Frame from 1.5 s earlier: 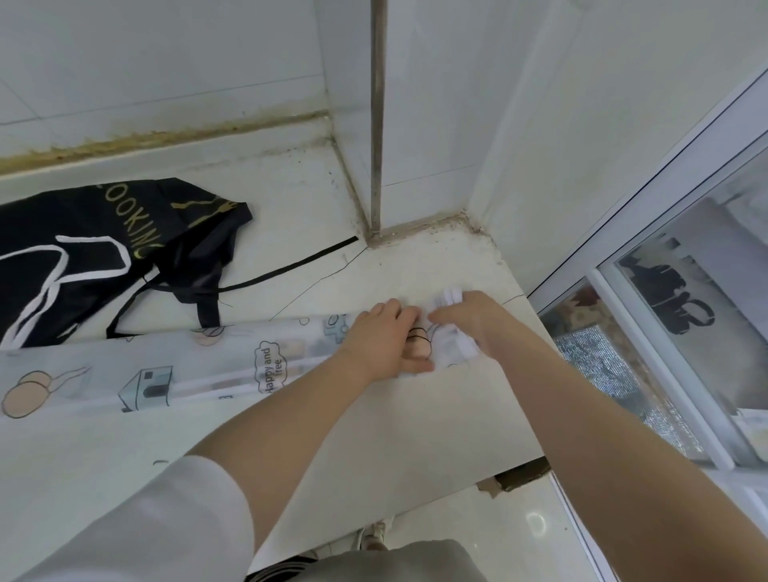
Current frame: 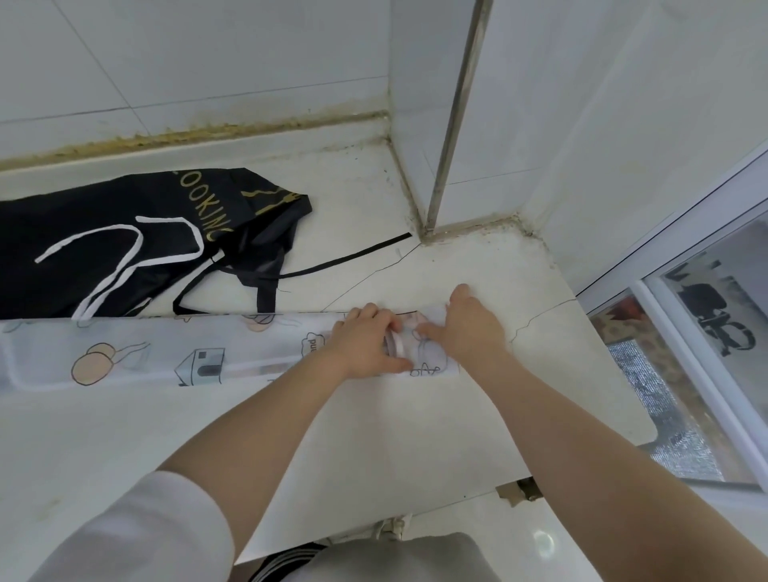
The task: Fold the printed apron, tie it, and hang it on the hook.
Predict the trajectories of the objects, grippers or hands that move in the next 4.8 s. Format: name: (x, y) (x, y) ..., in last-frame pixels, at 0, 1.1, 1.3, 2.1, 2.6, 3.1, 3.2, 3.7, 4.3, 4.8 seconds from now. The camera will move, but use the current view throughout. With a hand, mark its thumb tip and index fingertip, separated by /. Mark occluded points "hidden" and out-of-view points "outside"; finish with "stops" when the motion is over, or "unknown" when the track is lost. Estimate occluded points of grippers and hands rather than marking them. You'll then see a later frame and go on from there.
white printed apron: (222, 350) (122, 356) (131, 355) (98, 374) (60, 381) (71, 374) (89, 383) (79, 403) (111, 362) (109, 319)
left hand: (411, 363)/(400, 327) (322, 353)/(301, 356) (332, 370)/(318, 357) (303, 361)/(320, 345) (278, 370)/(265, 357) (282, 379)/(276, 375) (303, 378)/(300, 373) (233, 359)/(247, 357) (272, 394)/(265, 361) (235, 391)/(197, 340)
right hand: (418, 325)/(454, 307) (338, 333)/(320, 343) (333, 345)/(325, 338) (311, 319)/(321, 301) (291, 337)/(293, 330) (297, 326)/(303, 309) (296, 327)/(296, 314) (254, 340)/(273, 326) (276, 347)/(282, 305) (240, 307)/(251, 352)

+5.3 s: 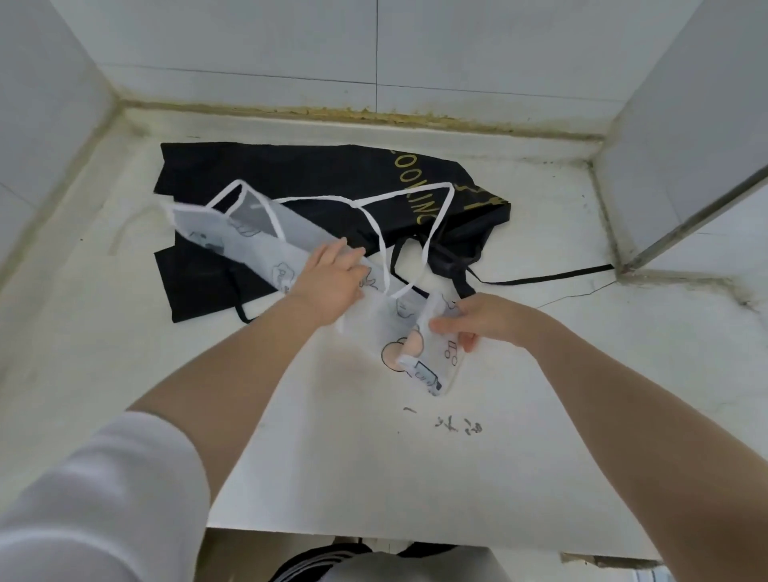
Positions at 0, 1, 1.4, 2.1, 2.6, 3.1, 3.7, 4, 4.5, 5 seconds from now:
white printed apron: (342, 288) (326, 272) (372, 265) (387, 267) (386, 262) (387, 241) (394, 234) (375, 216) (383, 213) (401, 202)
left hand: (362, 284)/(367, 261) (398, 293)/(387, 281) (427, 335)/(396, 299) (435, 360)/(404, 290) (398, 331)/(398, 338) (391, 282)/(388, 280) (400, 273)/(385, 243) (384, 266)/(386, 242) (390, 252)/(396, 232) (364, 249)/(386, 242)
right hand: (425, 323)/(450, 341) (415, 313)/(447, 294) (436, 327)/(440, 334) (482, 290)/(469, 281) (435, 403)/(402, 323) (407, 292)/(427, 314) (406, 285)/(433, 259) (389, 218)/(390, 213) (388, 203)/(386, 194) (399, 240)/(395, 199)

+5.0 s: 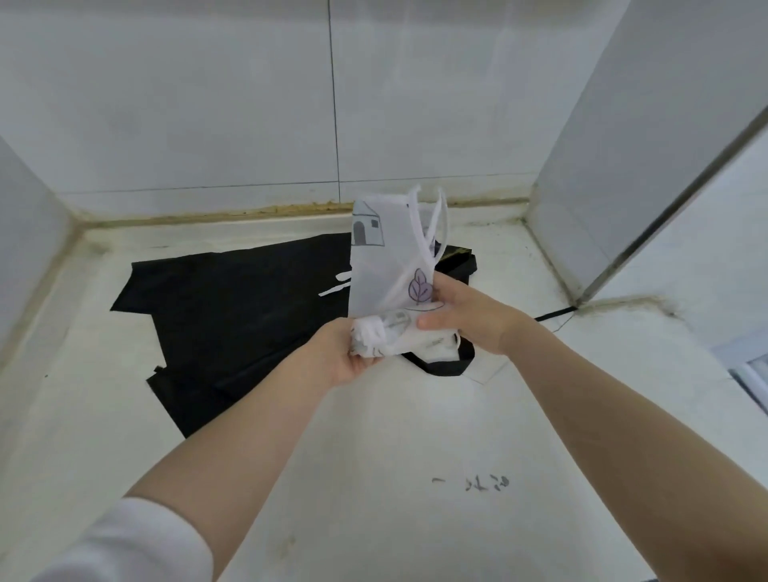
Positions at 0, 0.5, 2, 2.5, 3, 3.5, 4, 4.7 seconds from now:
white printed apron: (396, 286) (416, 300) (426, 339) (430, 392) (383, 325) (412, 307) (423, 371) (404, 375)
left hand: (364, 331)/(383, 321) (420, 304)/(415, 293) (392, 287)/(417, 317) (438, 367)/(428, 357) (351, 305)/(354, 310) (377, 295)/(412, 297) (378, 350)/(395, 350) (381, 368)/(377, 366)
right hand: (409, 323)/(395, 286) (413, 309)/(409, 301) (441, 307)/(437, 311) (425, 323)/(429, 333) (420, 311)/(397, 314) (426, 313)/(417, 308) (428, 370)/(435, 325) (414, 362)/(423, 379)

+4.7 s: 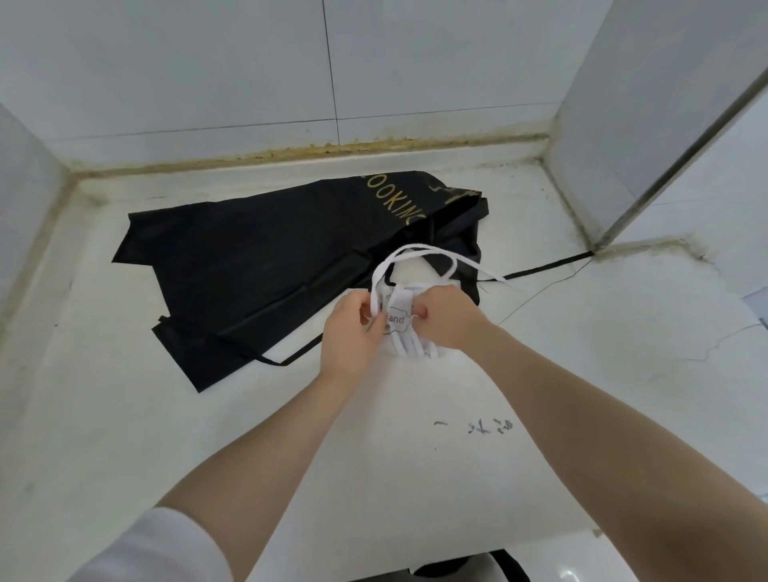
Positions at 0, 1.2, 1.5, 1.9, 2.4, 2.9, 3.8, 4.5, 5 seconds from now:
white printed apron: (406, 322) (420, 319) (420, 317) (424, 316) (443, 316) (453, 310) (457, 303) (459, 318) (455, 320)
left hand: (382, 314)/(377, 312) (406, 322)/(414, 325) (400, 329)/(405, 336) (413, 326)/(417, 305) (410, 324)/(412, 306) (423, 313)/(427, 298) (408, 307)/(417, 288) (416, 319)/(431, 302) (430, 323)/(432, 310)
right hand: (417, 308)/(425, 325) (414, 326)/(406, 321) (415, 336)/(414, 338) (436, 312)/(441, 311) (472, 295)/(473, 282) (471, 274)/(445, 251) (529, 221)/(523, 206) (490, 252)/(522, 264) (462, 294)/(452, 267)

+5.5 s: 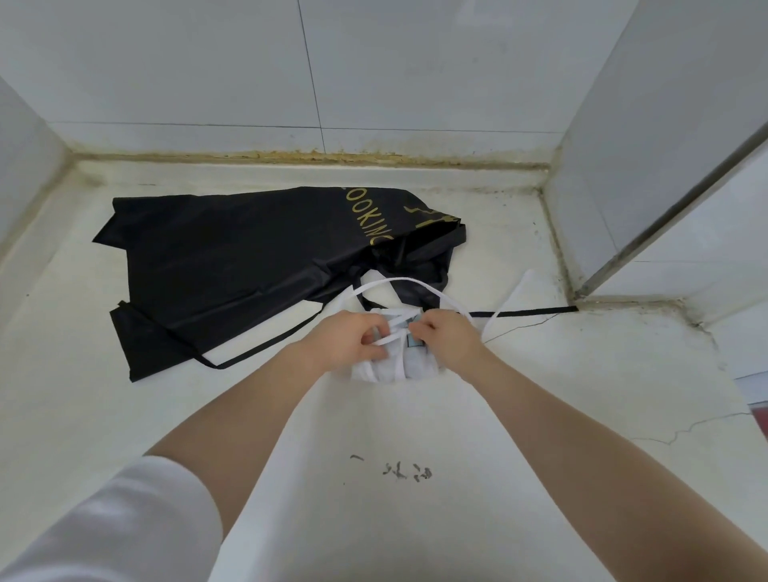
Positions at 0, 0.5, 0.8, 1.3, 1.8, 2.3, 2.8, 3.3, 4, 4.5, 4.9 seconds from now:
white printed apron: (396, 347) (398, 340) (397, 314) (381, 348) (402, 373) (400, 373) (392, 374) (403, 362) (410, 380) (410, 396) (411, 397)
left hand: (385, 351)/(384, 342) (379, 334)/(343, 340) (359, 286)/(368, 310) (354, 298)/(368, 311) (389, 343)/(397, 331) (391, 329)/(395, 338) (388, 320)/(384, 343) (396, 313)/(387, 344) (390, 341)/(407, 343) (407, 351)/(407, 348) (417, 336)/(431, 330)
right hand: (412, 326)/(419, 339) (418, 333)/(445, 337) (423, 313)/(436, 310) (415, 365)/(404, 375) (416, 357)/(399, 356) (357, 318)/(347, 273) (391, 344)/(391, 340) (413, 292)/(415, 302) (401, 358)/(404, 363) (413, 342)/(421, 321) (423, 352)/(402, 338)

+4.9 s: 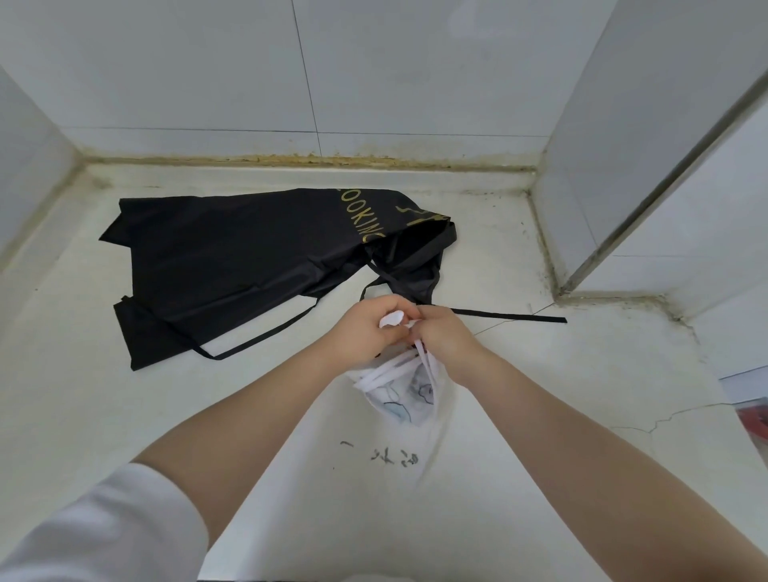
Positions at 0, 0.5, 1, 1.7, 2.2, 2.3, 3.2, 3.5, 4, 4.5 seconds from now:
white printed apron: (398, 384) (401, 384) (406, 368) (407, 379) (419, 374) (411, 374) (405, 386) stops
left hand: (405, 326)/(418, 320) (374, 316)/(402, 321) (356, 325)/(360, 327) (389, 309)/(396, 318) (384, 329)/(394, 345) (380, 325)/(388, 342) (395, 317)/(385, 344) (394, 333)/(394, 343) (383, 339)/(388, 334) (398, 336)/(401, 333)
right hand: (411, 342)/(391, 329) (442, 274)/(423, 259) (448, 292)/(436, 269) (421, 299)/(411, 303) (442, 313)/(429, 317) (431, 309)/(420, 312) (394, 344)/(376, 304) (403, 337)/(388, 329) (404, 342)/(393, 340) (418, 339)/(408, 340)

